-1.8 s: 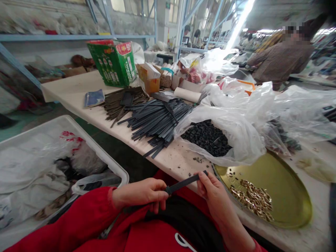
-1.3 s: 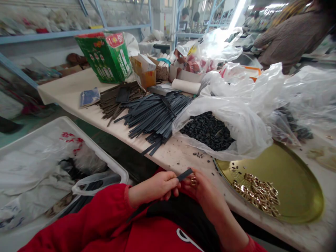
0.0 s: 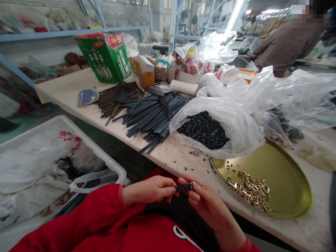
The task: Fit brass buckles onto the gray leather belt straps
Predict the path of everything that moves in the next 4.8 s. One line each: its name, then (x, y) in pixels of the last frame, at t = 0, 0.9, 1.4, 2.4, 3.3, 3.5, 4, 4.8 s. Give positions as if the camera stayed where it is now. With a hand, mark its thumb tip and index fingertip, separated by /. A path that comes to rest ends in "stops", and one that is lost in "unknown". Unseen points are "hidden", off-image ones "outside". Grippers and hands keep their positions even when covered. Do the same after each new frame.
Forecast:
gray leather belt strap: (182, 188) (187, 182) (192, 182) (189, 152) (191, 169) (192, 172) (190, 174) (195, 174)
brass buckle: (191, 185) (181, 185) (184, 182) hidden hidden hidden hidden (187, 174)
small dark keeper loop: hidden hidden hidden (211, 133) (198, 169) (199, 171) (193, 173) (192, 179)
left hand: (179, 190)/(177, 199) (184, 187)/(181, 190) (188, 185)/(182, 189) (187, 154)/(186, 158) (188, 171)/(189, 175) (190, 174)/(189, 178) (186, 177)/(186, 182) (187, 178)/(191, 171)
right hand: (193, 182)/(185, 175) (185, 185)/(184, 188) (188, 185)/(188, 187) (212, 132)/(211, 134) (201, 166)/(190, 164) (202, 167)/(191, 166) (194, 172)/(187, 167) (192, 174)/(189, 175)

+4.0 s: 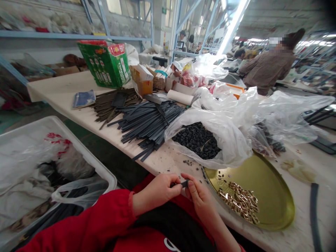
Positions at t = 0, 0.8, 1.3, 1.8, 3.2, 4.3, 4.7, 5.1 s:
gray leather belt strap: (183, 184) (189, 184) (189, 193) (190, 209) (173, 221) (173, 229) (169, 245) outside
brass buckle: hidden (180, 184) (181, 192) (185, 207) hidden hidden hidden hidden
small dark keeper loop: (187, 183) (185, 189) (185, 193) (187, 208) (174, 220) (173, 229) (170, 244) outside
left hand: (180, 187)/(179, 193) (180, 188)/(185, 181) (182, 191)/(181, 188) (183, 206)/(177, 200) (169, 228)/(174, 220) (175, 233)/(177, 227) (172, 247)/(170, 238) outside
right hand: (188, 182)/(181, 177) (186, 185)/(182, 186) (192, 196)/(184, 187) (177, 209)/(179, 208) (176, 219)/(178, 219) (176, 227)/(178, 230) (172, 245)/(172, 243) outside

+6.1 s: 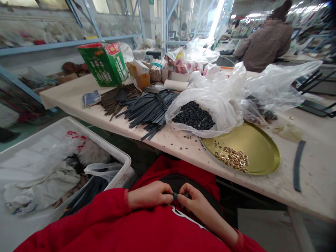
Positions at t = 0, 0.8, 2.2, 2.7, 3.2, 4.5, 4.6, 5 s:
gray leather belt strap: (175, 197) (171, 172) (183, 133) (186, 130) stops
gray leather belt strap: hidden hidden (145, 99) (163, 141) (168, 144) (186, 143) stops
left hand: (172, 200)/(173, 204) (169, 173)/(168, 180) (147, 99)/(146, 98) (177, 127)/(178, 128) (182, 131)/(180, 134) unknown
right hand: (177, 196)/(181, 197) (174, 174)/(170, 169) (211, 133)/(212, 130) (194, 124)/(195, 125) (196, 117)/(193, 115) (188, 139)/(190, 145) (188, 141)/(189, 145) (189, 143)/(187, 149)

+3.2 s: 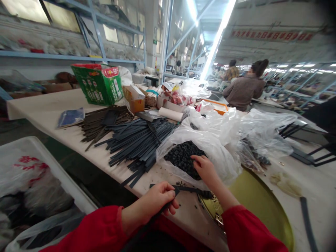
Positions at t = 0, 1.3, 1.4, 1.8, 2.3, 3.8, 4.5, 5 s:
gray leather belt strap: (158, 214) (183, 214) (181, 218) (182, 217) (189, 211) (180, 211) (181, 207) (180, 214)
brass buckle: hidden hidden hidden hidden hidden (186, 227) (184, 219) (192, 213)
right hand: (194, 163)/(190, 159) (186, 210)/(187, 213) (188, 218)/(188, 217) (187, 217)/(184, 221) (190, 219)/(185, 215) (180, 234)/(182, 221) (182, 225)/(180, 213) (195, 216)/(193, 206)

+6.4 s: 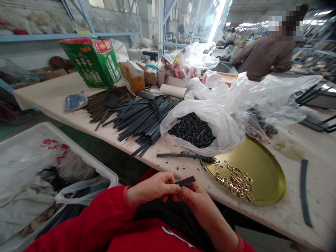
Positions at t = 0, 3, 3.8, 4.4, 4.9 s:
gray leather belt strap: (185, 181) (186, 174) (177, 189) (175, 205) (175, 220)
brass buckle: (177, 183) (182, 176) (184, 189) (189, 201) hidden
left hand: (183, 188)/(177, 189) (183, 178)/(182, 172) (181, 191)/(179, 187) (175, 211)/(181, 203) (178, 223)/(180, 215)
right hand: (180, 186)/(180, 184) (187, 175)/(185, 173) (184, 191)/(189, 195) (181, 199)/(184, 202) (179, 216)/(180, 218)

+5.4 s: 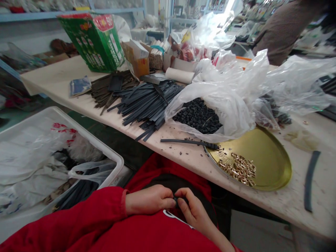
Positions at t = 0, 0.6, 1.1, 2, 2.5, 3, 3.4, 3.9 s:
gray leather belt strap: (175, 199) (189, 156) (183, 143) (188, 138) stops
gray leather belt strap: hidden hidden hidden (171, 120) (177, 135) (184, 132) (185, 145) (196, 155)
left hand: (174, 204)/(171, 211) (189, 156)/(187, 155) (170, 125)/(167, 124) (171, 120)/(169, 123) (178, 136)/(178, 135) (182, 134)/(179, 138) (183, 147)/(181, 152) (189, 156)/(190, 150)
right hand: (179, 199)/(175, 198) (210, 157)/(209, 159) (219, 150)/(222, 148) (196, 124)/(194, 123) (191, 125)/(191, 124) (189, 125)/(192, 132) (190, 143)/(190, 141) (189, 157)/(187, 155)

